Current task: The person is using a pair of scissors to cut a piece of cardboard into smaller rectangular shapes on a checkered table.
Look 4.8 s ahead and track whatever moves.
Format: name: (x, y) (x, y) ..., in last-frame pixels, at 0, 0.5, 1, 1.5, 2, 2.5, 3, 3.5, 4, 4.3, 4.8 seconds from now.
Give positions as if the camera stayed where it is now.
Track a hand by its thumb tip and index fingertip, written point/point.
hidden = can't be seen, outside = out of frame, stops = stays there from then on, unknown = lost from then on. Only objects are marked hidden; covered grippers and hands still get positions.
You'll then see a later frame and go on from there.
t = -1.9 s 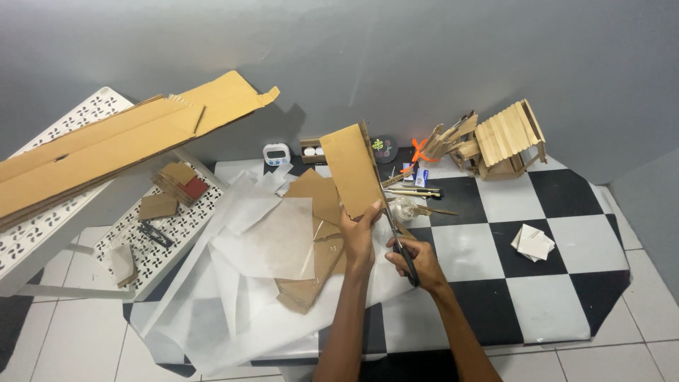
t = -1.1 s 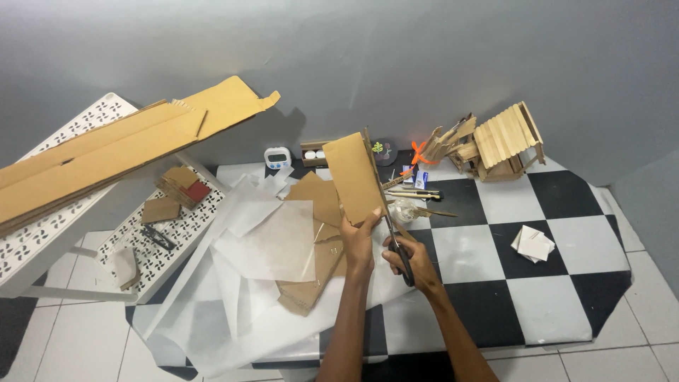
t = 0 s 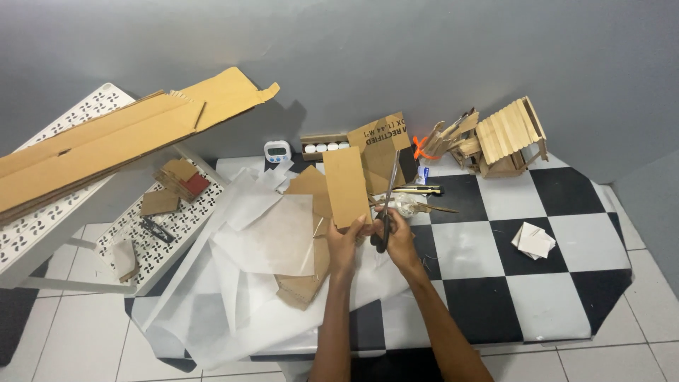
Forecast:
black-handled scissors: (386, 210) (406, 205) (413, 202) (404, 223) (389, 243) (389, 233) (384, 229) (382, 225) (395, 230) (398, 237) (399, 221)
rectangular brown cardboard piece: (347, 187) (363, 182) (359, 191) (332, 204) (334, 202) (336, 199) (333, 192) (339, 190) (351, 207) (358, 209) (339, 193)
left hand: (367, 215)/(350, 207) (361, 216)/(363, 219) (370, 225)/(364, 222) (368, 220)/(353, 208) (378, 205)/(372, 202) (380, 200)/(373, 197) (375, 195)/(368, 196) (380, 198)/(373, 196) (396, 217)/(387, 219) (399, 227)/(391, 219) (351, 215)/(345, 205)
right hand: (373, 219)/(375, 209) (382, 219)/(394, 203) (388, 218)/(399, 200) (389, 236)/(393, 215) (377, 257)/(373, 238) (377, 245)/(374, 233) (373, 241)/(374, 231) (368, 232)/(372, 227) (378, 241)/(380, 237) (381, 246)/(385, 242) (387, 232)/(388, 225)

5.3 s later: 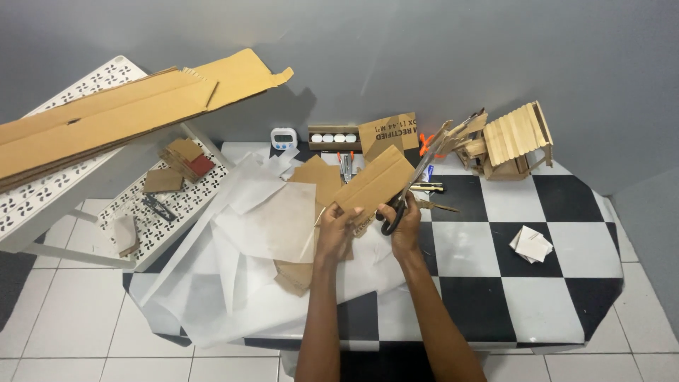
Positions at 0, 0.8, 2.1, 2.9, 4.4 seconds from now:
black-handled scissors: (406, 193) (379, 222) (376, 227) (378, 220) (373, 231)
rectangular brown cardboard piece: (373, 185) (379, 175) (382, 181) (383, 190) (387, 188)
left hand: (366, 207)/(358, 193) (364, 187)/(358, 178) (364, 188)/(360, 182) (370, 198)/(368, 197) (362, 201)/(358, 196)
right hand: (379, 205)/(394, 191) (366, 238)/(366, 223) (364, 241)/(363, 227) (365, 233)/(365, 233) (360, 245)/(360, 233)

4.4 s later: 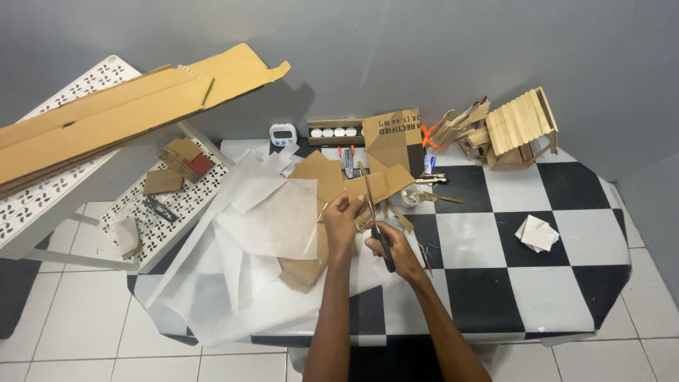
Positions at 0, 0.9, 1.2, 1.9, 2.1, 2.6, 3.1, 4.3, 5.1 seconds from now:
black-handled scissors: (377, 226) (376, 225) (376, 226) (374, 228) (374, 230) (403, 214) (406, 212) (429, 195) (428, 195)
small brown cardboard rectangle: (359, 191) (358, 191) (358, 192) (357, 192) (358, 190) (337, 183) hidden hidden hidden
left hand: (364, 195)/(360, 190) (367, 194)/(362, 190) (364, 194)/(360, 192) (353, 188)/(356, 189) (342, 189)/(346, 188) (340, 194)/(320, 179) (370, 195)/(375, 189) (397, 196)/(393, 196) (379, 191)/(385, 182)
right hand: (364, 240)/(363, 228) (365, 240)/(364, 232) (363, 241)/(364, 233) (363, 243)/(364, 233) (362, 245)/(362, 232) (388, 223)/(388, 215) (392, 220)/(391, 214) (401, 196)/(416, 179) (414, 196)/(408, 188)

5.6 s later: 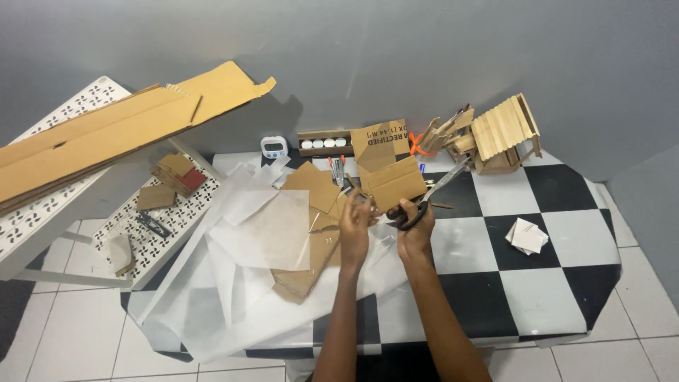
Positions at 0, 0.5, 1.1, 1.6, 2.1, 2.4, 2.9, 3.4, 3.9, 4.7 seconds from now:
black-handled scissors: (424, 199) (386, 237) (385, 232) (383, 233) (382, 234) (382, 234) (379, 225) (376, 230) (400, 219) (414, 198)
rectangular brown cardboard piece: (395, 184) (369, 173) (386, 184) (384, 187) (382, 188) (380, 187) (380, 188) (369, 219) (371, 223) (377, 196)
left hand: (368, 199)/(357, 188) (353, 194)/(352, 189) (373, 201)/(369, 194) (368, 203)/(366, 197) (363, 190)/(363, 188) (363, 193)/(362, 191) (359, 193)/(359, 191) (342, 197)/(344, 199) (370, 230)/(361, 211) (366, 219)/(373, 214)
right hand: (400, 197)/(410, 192) (375, 254)/(373, 239) (375, 247)/(374, 232) (373, 248)/(369, 234) (371, 249)/(371, 237) (372, 250)/(373, 240) (364, 238)/(365, 232) (364, 245)/(365, 239) (385, 228)/(386, 224) (391, 205)/(396, 194)

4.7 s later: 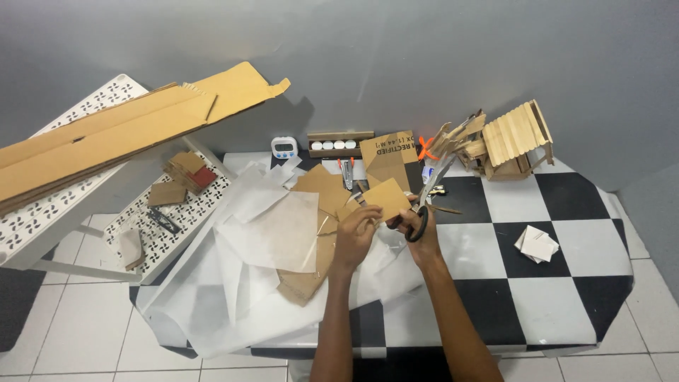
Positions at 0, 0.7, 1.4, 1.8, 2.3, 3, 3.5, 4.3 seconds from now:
black-handled scissors: (423, 202) (395, 228) (386, 231) (385, 231) (379, 210) (462, 197) (450, 203) (452, 212)
rectangular brown cardboard piece: (386, 198) (363, 187) (376, 190) (374, 189) (363, 192) (354, 203) (377, 212) (366, 206)
left hand: (375, 220)/(382, 216) (362, 201)/(348, 189) (374, 204)/(364, 190) (373, 204)/(364, 189) (370, 201)/(362, 187) (357, 213)/(354, 211) (381, 223)/(378, 213) (368, 226)/(356, 212)
right hand: (400, 208)/(406, 197) (382, 244)/(380, 228) (372, 248)/(372, 233) (373, 247)/(375, 239) (366, 222)/(370, 221) (448, 207)/(464, 196) (441, 222)/(456, 214) (369, 209)/(372, 201)

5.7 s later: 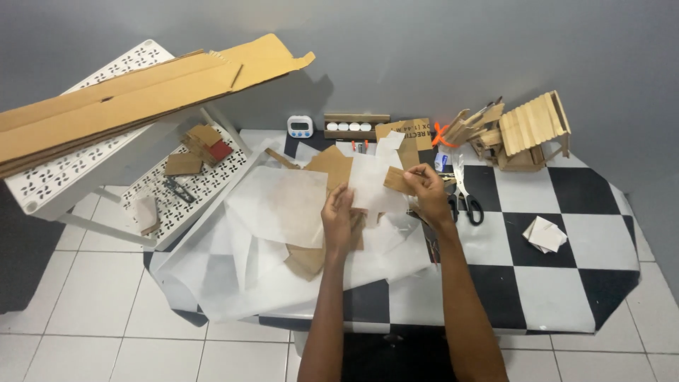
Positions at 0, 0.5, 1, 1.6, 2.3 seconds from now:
rectangular brown cardboard piece: (400, 181) (419, 189) (387, 193) (400, 176) (392, 183)
translucent white paper piece: (376, 180) (392, 170) (397, 174) (430, 160) (423, 173)
left hand: (352, 191)/(347, 185) (378, 193)/(375, 188) (385, 190)/(377, 184) (401, 171)/(395, 165) (392, 180)/(388, 177)
right hand: (409, 173)/(410, 171) (425, 187)/(430, 184) (396, 201)/(403, 201) (408, 176)/(412, 175) (398, 192)/(401, 195)

